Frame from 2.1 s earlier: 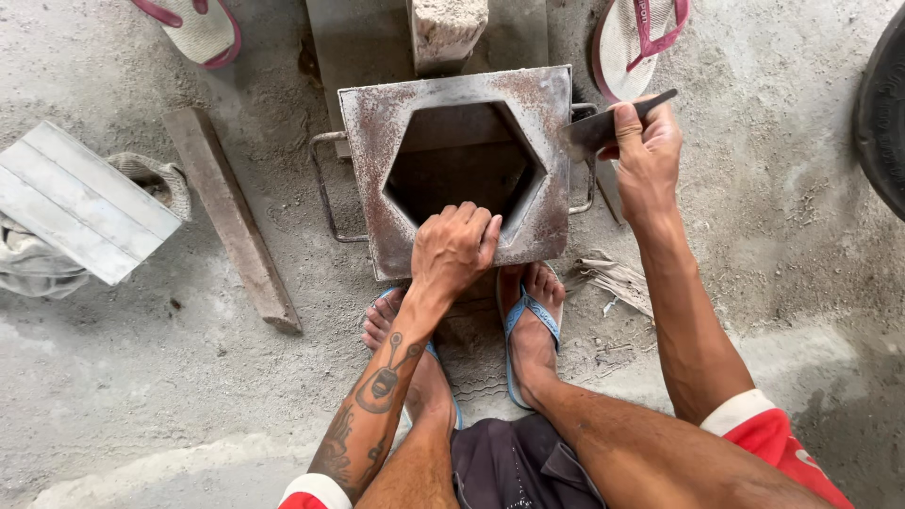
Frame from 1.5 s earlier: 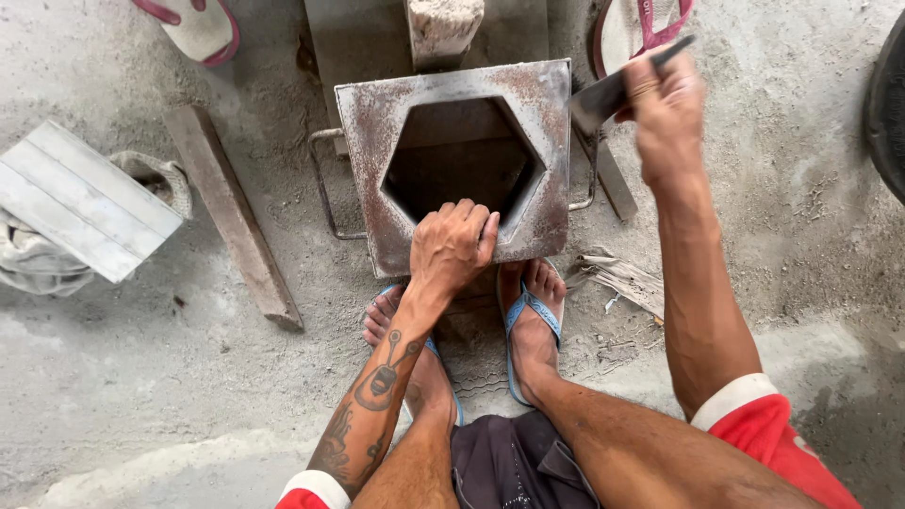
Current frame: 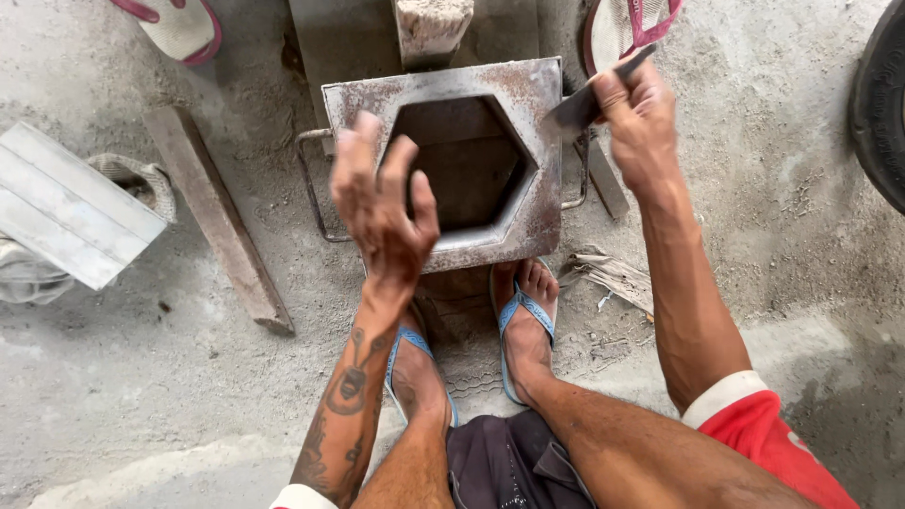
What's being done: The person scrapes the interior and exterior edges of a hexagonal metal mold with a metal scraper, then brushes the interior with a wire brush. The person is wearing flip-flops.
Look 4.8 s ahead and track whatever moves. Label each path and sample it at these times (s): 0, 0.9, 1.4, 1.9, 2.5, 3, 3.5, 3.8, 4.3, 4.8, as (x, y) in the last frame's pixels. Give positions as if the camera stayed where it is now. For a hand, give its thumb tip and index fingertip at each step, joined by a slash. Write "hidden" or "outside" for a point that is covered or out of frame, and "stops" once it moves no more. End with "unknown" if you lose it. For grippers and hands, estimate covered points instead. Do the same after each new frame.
metal scraper: (585, 103) (590, 104) (591, 117) (615, 103) (606, 126) (586, 129) (574, 125) (577, 128) (577, 126) (585, 121)
left hand: (420, 173)/(409, 141) (371, 159)/(362, 110) (372, 164)/(364, 108) (389, 166)/(364, 109) (400, 166)/(364, 109) (407, 173)/(367, 111) (390, 179)/(367, 114) stops
right hand: (602, 77)/(603, 90) (605, 76)/(608, 87) (599, 96)/(602, 107) (652, 37)/(628, 53) (658, 35)/(626, 94) (612, 43)/(615, 95) (590, 36)/(592, 84) (588, 40)/(590, 85) (588, 40)/(588, 83) (611, 28)/(606, 73)

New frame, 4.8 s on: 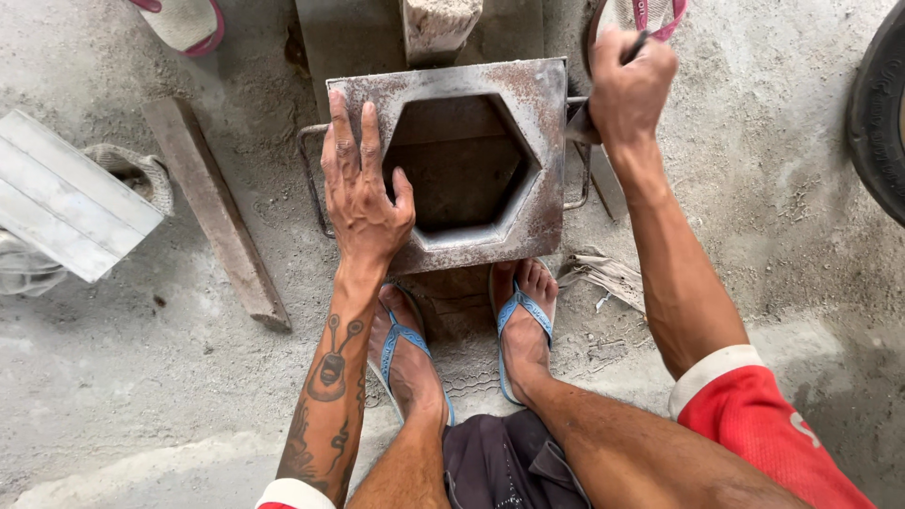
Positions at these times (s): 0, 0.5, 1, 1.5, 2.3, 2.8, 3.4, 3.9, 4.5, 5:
metal scraper: (584, 122) (585, 122) (576, 124) (575, 125) (580, 122) (572, 121) (583, 116) (579, 115) (599, 186) (552, 222)
left hand: (393, 172)/(368, 108) (394, 174)/(368, 109) (394, 173)/(368, 109) (392, 174)/(368, 110) (391, 172)/(367, 110) (393, 172)/(371, 108) (394, 171)/(370, 109) (390, 172)/(367, 106) (413, 164)/(371, 110) (540, 238)/(541, 227)
right hand: (612, 30)/(607, 74) (619, 29)/(608, 79) (605, 42)/(601, 86) (607, 36)/(599, 84) (622, 30)/(607, 77) (602, 48)/(594, 87) (634, 24)/(617, 74) (629, 24)/(611, 68) (644, 107)/(625, 160) (570, 143)/(551, 204)

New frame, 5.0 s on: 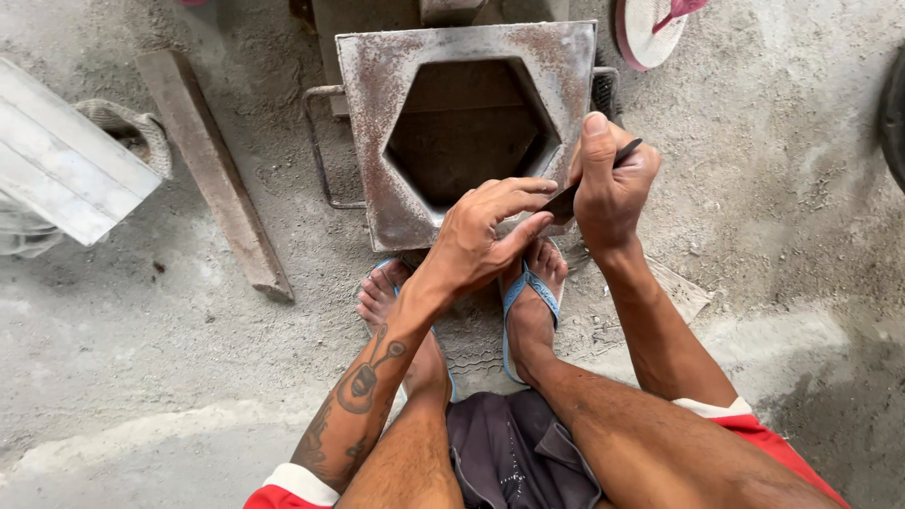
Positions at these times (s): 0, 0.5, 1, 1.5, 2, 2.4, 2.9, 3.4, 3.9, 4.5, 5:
metal scraper: (567, 201) (518, 186) (517, 217) (587, 207) (577, 183) (562, 202) (563, 201) (568, 188) (569, 184) (565, 196) (567, 195)
left hand: (553, 217)/(555, 206) (495, 170)/(496, 180) (508, 183)/(513, 201) (436, 114)/(409, 58) (376, 129)/(397, 66) (381, 132)/(399, 55) stops
right hand: (593, 116)/(567, 182) (557, 160)/(540, 178) (544, 199)/(508, 234) (582, 223)/(596, 184) (567, 197)/(587, 162) (553, 218)/(570, 182) (555, 213)/(570, 178) (559, 201)/(572, 168) (559, 200)/(573, 166) (558, 207)/(573, 177) (560, 210)/(576, 178)

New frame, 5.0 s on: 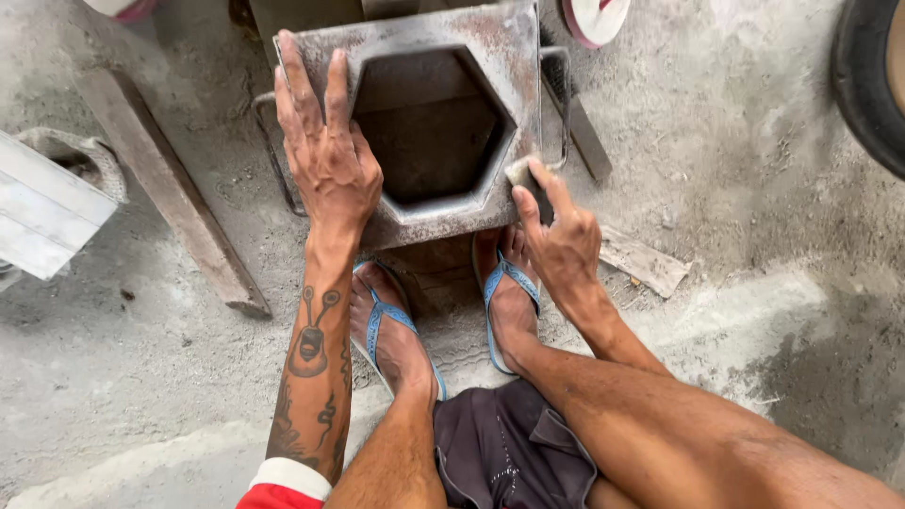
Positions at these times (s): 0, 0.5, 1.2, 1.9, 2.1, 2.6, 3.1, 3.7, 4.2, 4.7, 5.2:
metal scraper: (526, 181) (528, 177) (526, 174) (522, 183) (523, 186) (521, 176) (528, 158) (531, 147) (523, 127) (512, 61) (481, 69)
right hand: (520, 196)/(535, 163) (522, 193)/(535, 161) (519, 187)/(531, 157) (514, 195)/(528, 164) (514, 199)/(529, 165) (517, 191)/(528, 157) (520, 171)/(537, 138) (523, 160)/(539, 127) (513, 140)/(530, 107) (504, 69)/(522, 37) (473, 81)/(492, 43)

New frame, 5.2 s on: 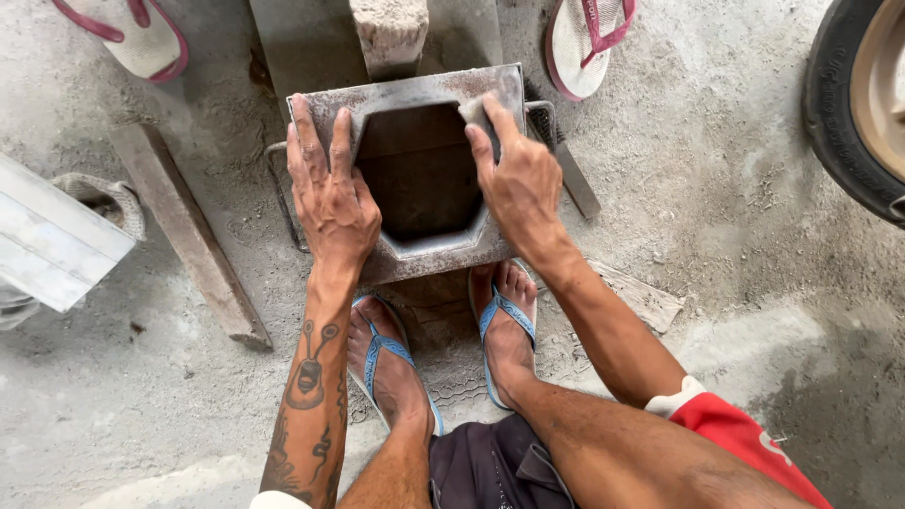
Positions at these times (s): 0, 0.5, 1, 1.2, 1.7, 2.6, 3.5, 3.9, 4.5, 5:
metal scraper: (479, 119) (479, 112) (503, 91) (541, 163) (538, 260) (535, 250) (593, 130) (586, 115) (600, 103) (538, 240)
hexagonal metal mold: (414, 173) (414, 173) (414, 173) (414, 173) (414, 173) (414, 173) (424, 170) (425, 164) (420, 150) (420, 150)
left hand: (339, 177)/(344, 112) (338, 173)/(344, 112) (340, 176)/(345, 112) (345, 168)/(346, 112) (343, 166)/(347, 109) (343, 170)/(348, 110) (364, 184)/(260, 143) (352, 182)/(254, 136) (380, 157)/(316, 102) (487, 181)/(472, 163)
right hand: (472, 130)/(489, 96) (473, 123)/(488, 93) (495, 99)/(513, 71) (537, 178)/(547, 145) (531, 274)/(543, 244) (526, 265)/(539, 234) (584, 139)/(560, 158) (580, 114)/(555, 130) (588, 115)/(561, 115) (531, 253)/(552, 213)

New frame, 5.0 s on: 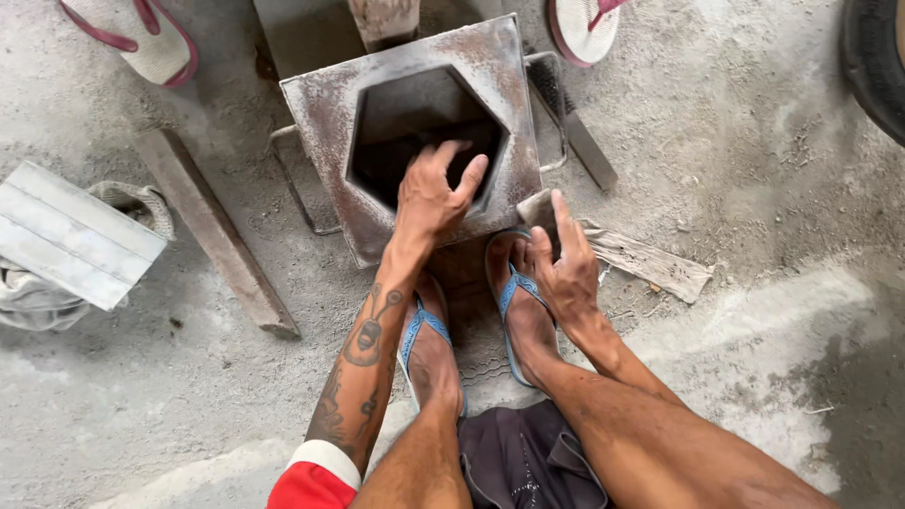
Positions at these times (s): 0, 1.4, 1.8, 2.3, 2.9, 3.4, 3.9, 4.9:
metal scraper: (542, 216) (547, 212) (547, 210) (545, 210) (544, 198) (541, 178) (541, 186) (522, 218)
left hand: (486, 161)/(471, 143) (512, 186)/(479, 154) (511, 185)/(479, 155) (512, 184)/(480, 155) (513, 182)/(481, 156) (512, 183)/(481, 155) (510, 183)/(480, 159) (502, 171)/(475, 153)
right hand: (535, 230)/(554, 187) (540, 224)/(556, 193) (540, 222)/(556, 193) (538, 225)/(556, 195) (538, 209)/(556, 181) (535, 189)/(550, 167) (533, 199)/(550, 171) (513, 237)/(530, 198)

